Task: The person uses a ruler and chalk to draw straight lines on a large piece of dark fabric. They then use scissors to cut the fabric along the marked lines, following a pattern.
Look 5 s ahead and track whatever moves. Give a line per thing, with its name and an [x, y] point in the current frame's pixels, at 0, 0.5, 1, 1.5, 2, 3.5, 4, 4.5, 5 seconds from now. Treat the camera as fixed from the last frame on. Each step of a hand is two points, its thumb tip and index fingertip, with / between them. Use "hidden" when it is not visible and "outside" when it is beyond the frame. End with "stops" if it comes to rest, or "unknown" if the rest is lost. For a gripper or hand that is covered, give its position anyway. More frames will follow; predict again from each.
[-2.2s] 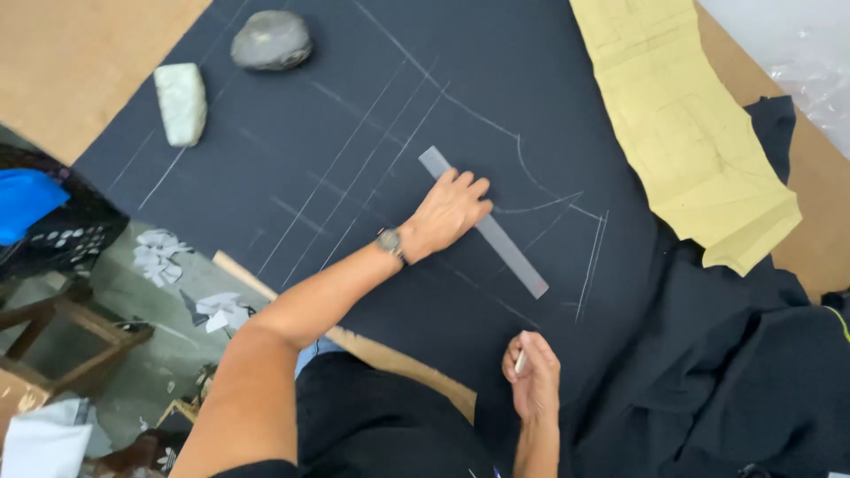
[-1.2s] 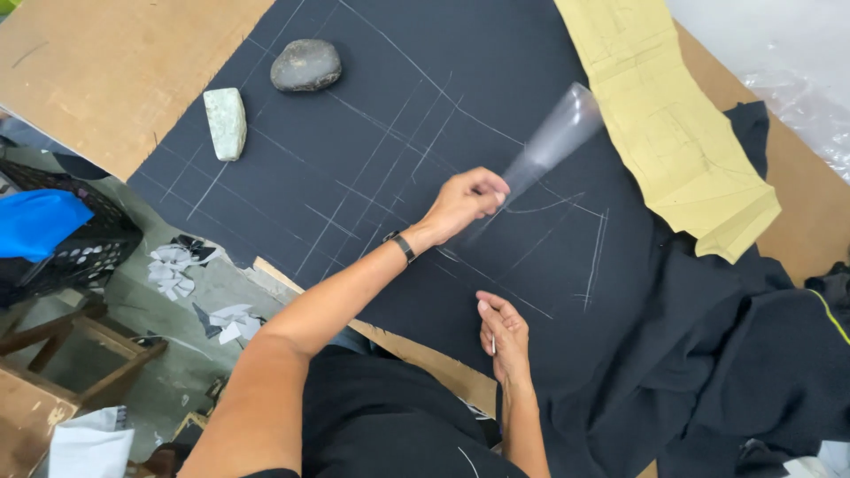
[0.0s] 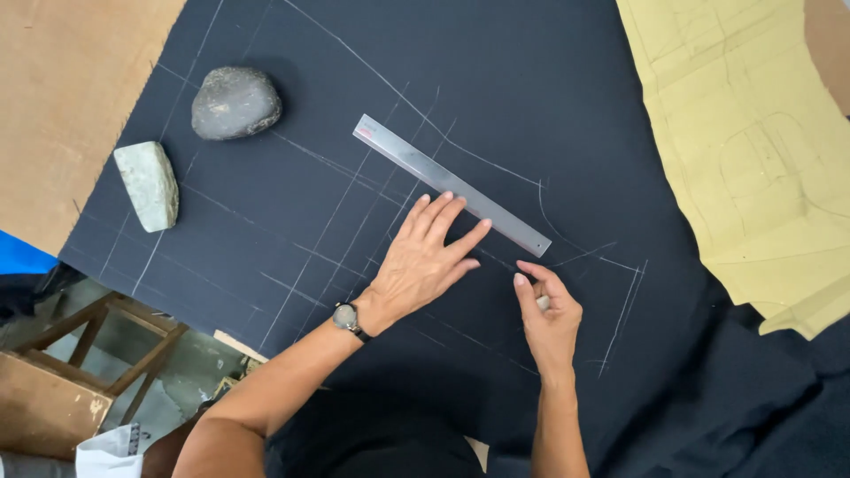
clear plastic ruler: [452, 185] [463, 162] [474, 156] [471, 151] stops
white tailor's chalk: [542, 303] [582, 246] [594, 199] [583, 171] [575, 161] [565, 154] [559, 156] [511, 134] [510, 133]
left hand: [479, 257]/[491, 220] [526, 250]/[536, 196] [533, 240]/[546, 188] [538, 235]/[549, 183] [539, 233]/[550, 182] [539, 231]/[547, 179] [535, 241]/[544, 177] [534, 233]/[536, 186] [531, 233]/[534, 190]
right hand: [516, 279]/[518, 265] [573, 247]/[592, 214] [583, 198]/[603, 181] [574, 170]/[591, 154] [571, 161]/[577, 143] [563, 157]/[560, 148] [557, 158]/[554, 144] [506, 135]/[502, 125] [504, 134]/[502, 126]

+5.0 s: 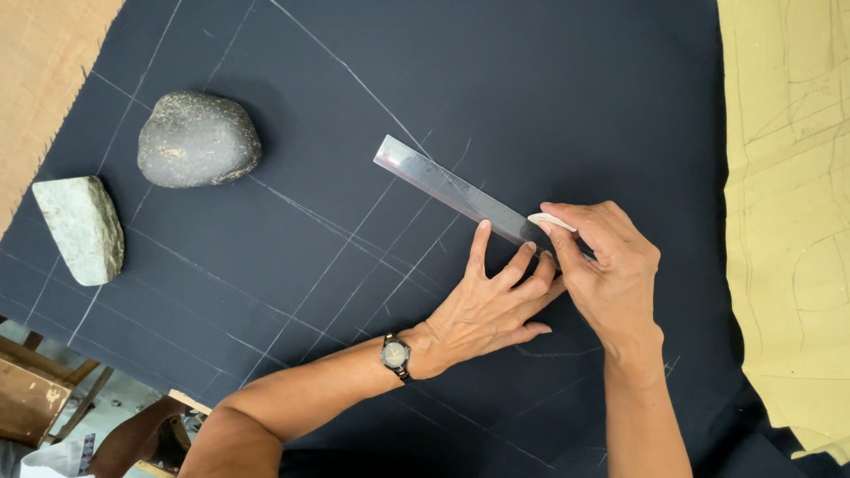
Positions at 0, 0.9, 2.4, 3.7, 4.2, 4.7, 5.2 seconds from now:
clear plastic ruler: [489, 214] [489, 212] [480, 201] [440, 158] stops
white tailor's chalk: [551, 220] [522, 202] [507, 195] [486, 173] [487, 172] [478, 166] [435, 114]
left hand: [554, 325]/[566, 275] [556, 335]/[556, 280] [499, 331]/[539, 286] [469, 290]/[495, 246] [469, 285]/[497, 243] [469, 287]/[495, 243] [466, 280]/[492, 235]
right hand: [543, 219]/[543, 212] [516, 199]/[514, 189] [502, 193]/[497, 178] [483, 168]/[476, 154] [484, 169]/[479, 156] [479, 163]/[472, 149] [436, 115]/[423, 99]

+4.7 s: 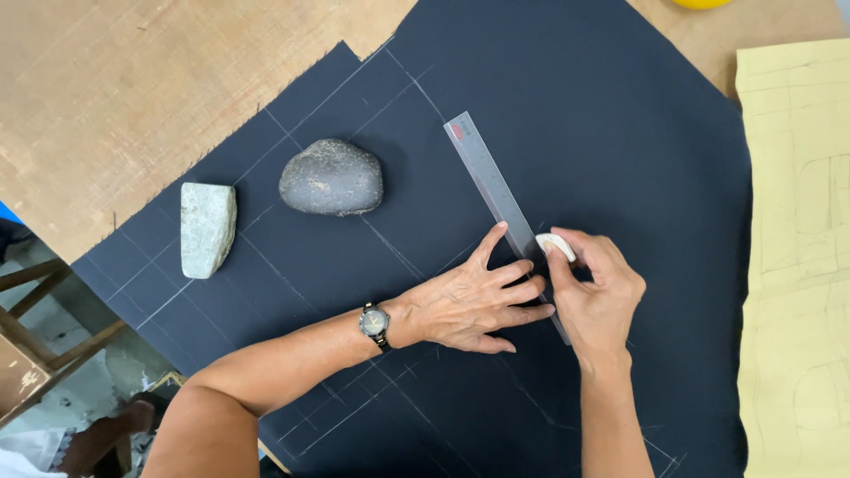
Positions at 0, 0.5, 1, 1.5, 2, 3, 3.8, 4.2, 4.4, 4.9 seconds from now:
clear plastic ruler: [514, 227] [516, 225] [489, 182] [489, 180] [492, 175] [476, 145] [454, 125] stops
white tailor's chalk: [555, 244] [531, 197] [530, 197] [530, 197] [532, 195] [487, 122] [487, 123] [486, 122] [487, 121] [472, 93]
left hand: [518, 346]/[550, 311] [516, 339]/[549, 304] [501, 298]/[524, 264] [494, 292]/[519, 264] [495, 290]/[522, 260] [505, 257]/[519, 223] [486, 190]/[453, 122] stops
right hand: [554, 242]/[554, 230] [530, 198]/[526, 185] [529, 199]/[526, 182] [529, 200]/[526, 181] [531, 198]/[529, 179] [488, 124]/[482, 107] [485, 127]/[480, 105] [486, 126]/[479, 105] [485, 126]/[480, 106] [470, 99]/[463, 75]

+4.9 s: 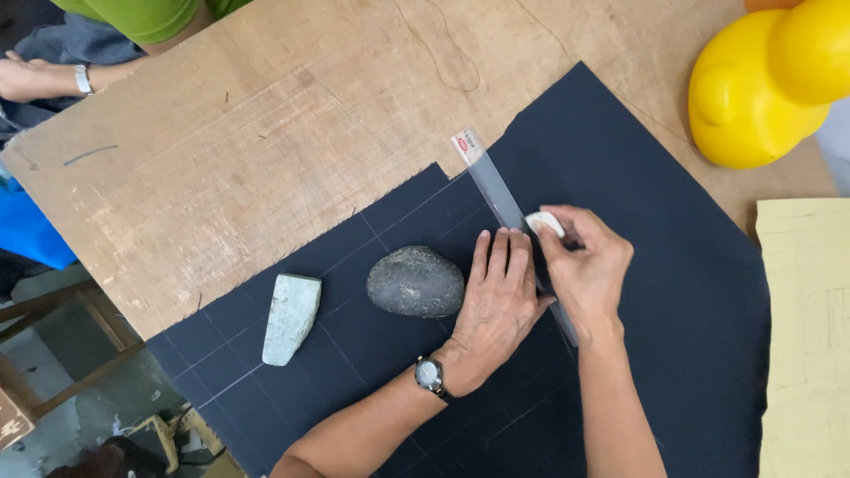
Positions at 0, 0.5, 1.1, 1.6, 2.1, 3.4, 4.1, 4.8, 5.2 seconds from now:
clear plastic ruler: [521, 238] [518, 224] [508, 213] [504, 208] [503, 207] [558, 463] outside outside outside
white tailor's chalk: [546, 222] [526, 183] [526, 183] [525, 184] [524, 183] hidden hidden hidden outside
left hand: [549, 298]/[526, 242] [553, 285]/[523, 233] [546, 284]/[513, 232] [544, 279]/[512, 235] [543, 277]/[512, 230] outside outside outside outside
right hand: [542, 225]/[541, 208] [525, 185]/[522, 168] [524, 186]/[522, 168] [522, 186]/[520, 170] [523, 185]/[520, 168] outside outside outside outside

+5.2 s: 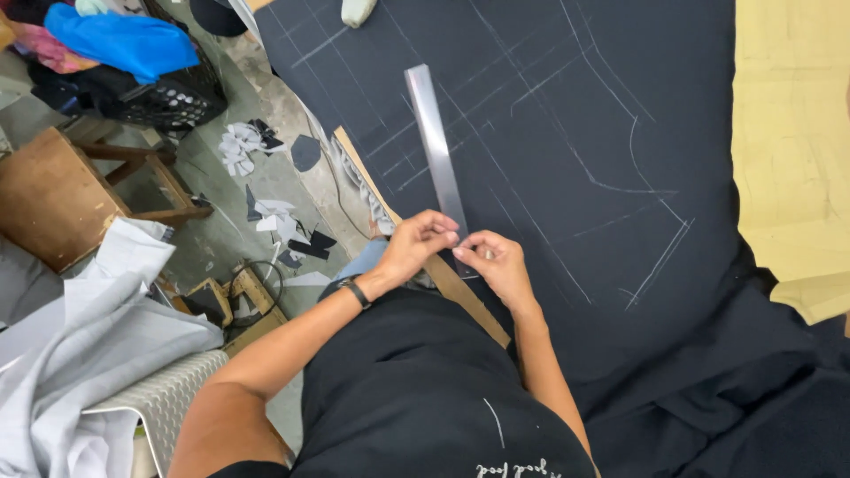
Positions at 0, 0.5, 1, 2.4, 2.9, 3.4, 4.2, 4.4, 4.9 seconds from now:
clear plastic ruler: [442, 170] [343, 24] outside outside stops
white tailor's chalk: [481, 251] [466, 244] [452, 237] [376, 62] outside outside stops
left hand: [456, 236]/[456, 221] [326, 59]/[327, 33] outside [370, 70]/[385, 49] outside outside outside stops
right hand: [455, 255]/[460, 248] [513, 259]/[516, 258] [462, 216]/[466, 215] [406, 159]/[420, 155] [507, 282]/[474, 275] [507, 274]/[476, 275] [506, 278]/[477, 281] stops

